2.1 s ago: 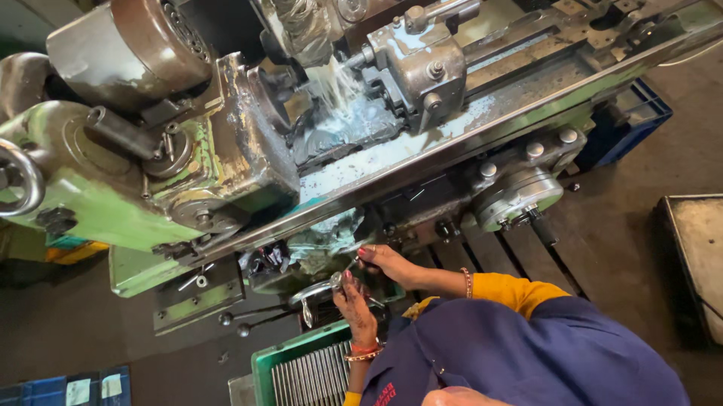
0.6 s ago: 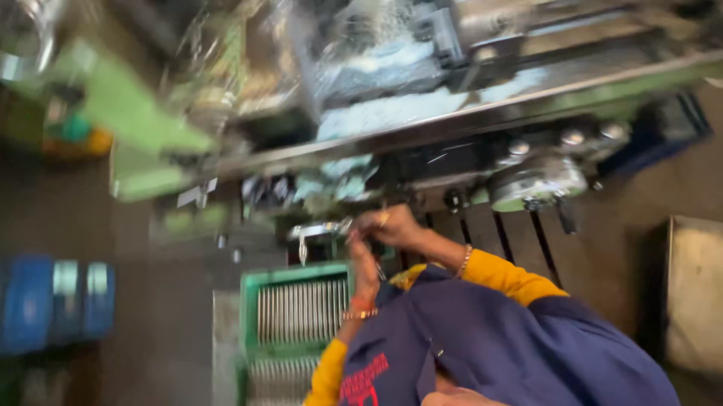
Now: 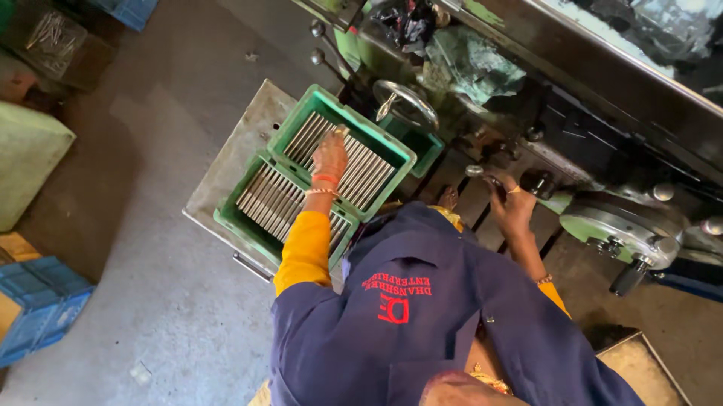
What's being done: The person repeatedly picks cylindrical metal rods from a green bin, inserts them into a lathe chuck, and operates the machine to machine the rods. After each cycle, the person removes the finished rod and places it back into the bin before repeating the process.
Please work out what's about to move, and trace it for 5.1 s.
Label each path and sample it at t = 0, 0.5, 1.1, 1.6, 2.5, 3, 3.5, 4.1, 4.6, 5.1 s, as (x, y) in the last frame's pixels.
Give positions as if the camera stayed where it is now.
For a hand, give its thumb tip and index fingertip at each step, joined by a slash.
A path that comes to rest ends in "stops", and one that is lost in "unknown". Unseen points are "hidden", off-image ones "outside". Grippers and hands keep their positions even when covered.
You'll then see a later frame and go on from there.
steel rod: hidden hidden hidden hidden (364, 200) (490, 226) (479, 220) (481, 207) (474, 192) (392, 176)
metal clamp ring (drive dog): (474, 170) (465, 176) (436, 181) (437, 181) (473, 182) (520, 198) (512, 193) (496, 204) (463, 180) (367, 164)
small hex key: (491, 178) (483, 183) (455, 184) (456, 185) (495, 189) (544, 210) (534, 209) (503, 213) (529, 206) (567, 193)
left hand: (340, 142)/(344, 128) (320, 151)/(318, 144) (266, 194)/(242, 197) (256, 191)/(237, 186) (355, 155)/(365, 165) (517, 202)/(529, 182) (503, 192)/(512, 183) (496, 213)/(502, 200) (475, 185)/(479, 186) (388, 165)/(386, 161)
right hand: (487, 181)/(492, 174) (478, 187)/(483, 180) (450, 187)/(452, 179) (451, 187)/(454, 179) (491, 194)/(489, 188) (535, 212)/(539, 202) (530, 213)/(535, 205) (512, 212)/(508, 234) (538, 203)/(526, 215) (566, 198)/(553, 189)

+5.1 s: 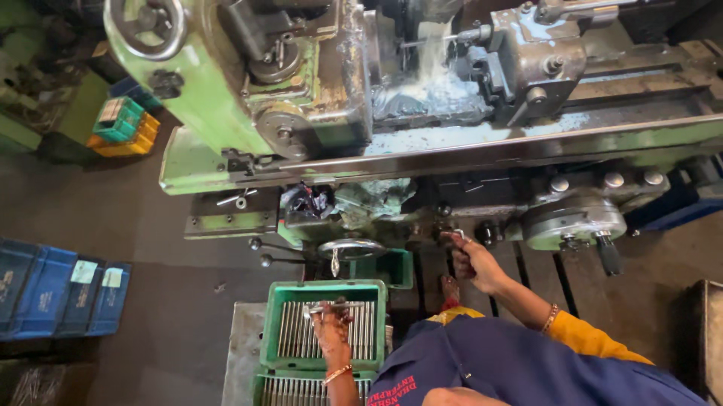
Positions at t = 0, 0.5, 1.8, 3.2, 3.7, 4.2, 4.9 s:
steel rod: (333, 307) (343, 247) (468, 79) (422, 56) (426, 47) (428, 40) (488, 3)
steel rod: (425, 42) (425, 42) (425, 42) hidden hidden hidden (461, 120)
metal clamp ring (drive dog): (307, 311) (309, 247) (459, 41) (400, 50) (406, 41) stops
metal clamp ring (drive dog): (402, 45) (402, 45) (402, 45) hidden hidden hidden (478, 91)
small hex key: (455, 233) (513, 187) hidden hidden hidden hidden hidden
tailstock lever with black knob: (593, 3) (593, 3) outside (599, 8) (596, 6) outside outside
left hand: (324, 301)/(323, 297) (328, 252)/(330, 240) (452, 74)/(457, 79) (432, 62)/(413, 65) (409, 49)/(408, 49) (412, 48)/(413, 48) (479, 123)/(469, 104)
right hand: (457, 238)/(445, 237) (528, 191)/(505, 191) outside outside/(640, 11) (627, 3)/(640, 23) outside (534, 204)/(533, 194)

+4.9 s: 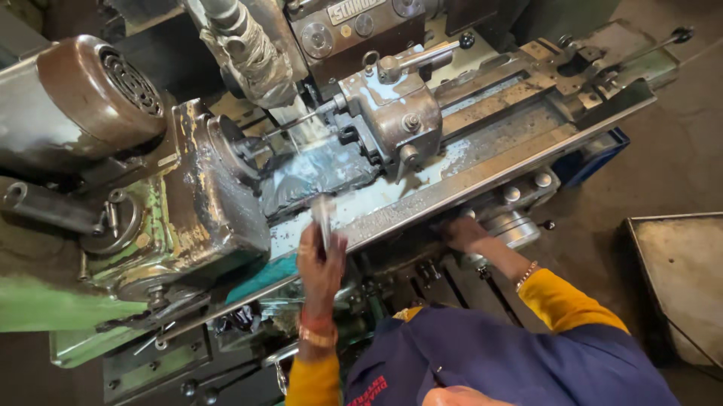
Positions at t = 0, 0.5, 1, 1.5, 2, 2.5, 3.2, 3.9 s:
steel rod: (325, 228) (312, 344) (323, 369) (314, 371) (323, 355) outside hidden hidden
metal clamp ring (drive dog): (323, 205) (304, 335) (304, 359) (305, 361) (304, 351) (321, 371) (315, 393) (334, 357)
small hex key: hidden hidden (323, 332) (321, 339) (316, 346) (340, 350) (332, 368) (356, 336)
left hand: (339, 232)/(324, 212) (318, 324)/(320, 324) (317, 343)/(322, 351) (308, 357)/(317, 352) (328, 350)/(325, 339) outside outside outside
right hand: (445, 241)/(442, 231) (392, 261)/(392, 260) (329, 321)/(337, 335) (327, 324)/(330, 338) (318, 351)/(311, 350) (342, 353)/(336, 348) (334, 371)/(328, 366) (358, 337)/(353, 335)

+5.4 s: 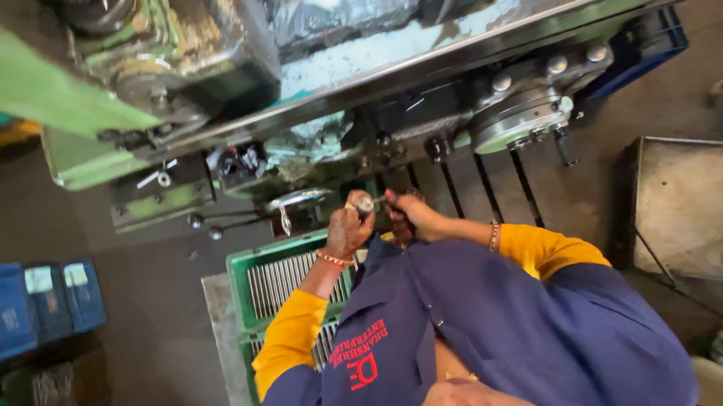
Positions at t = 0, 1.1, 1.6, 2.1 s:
steel rod: (361, 211) (306, 228) (297, 220) (295, 208)
metal clamp ring (drive dog): (365, 204) (270, 234) (264, 222) (255, 220)
small hex key: (382, 200) (390, 190) (387, 183) (386, 179)
left hand: (371, 209)/(366, 197) (276, 223)/(288, 221) (282, 215)/(282, 212) (279, 216)/(272, 204)
right hand: (389, 190)/(398, 215) (390, 191)/(392, 207) (391, 189)/(378, 190) (391, 187)/(377, 184)

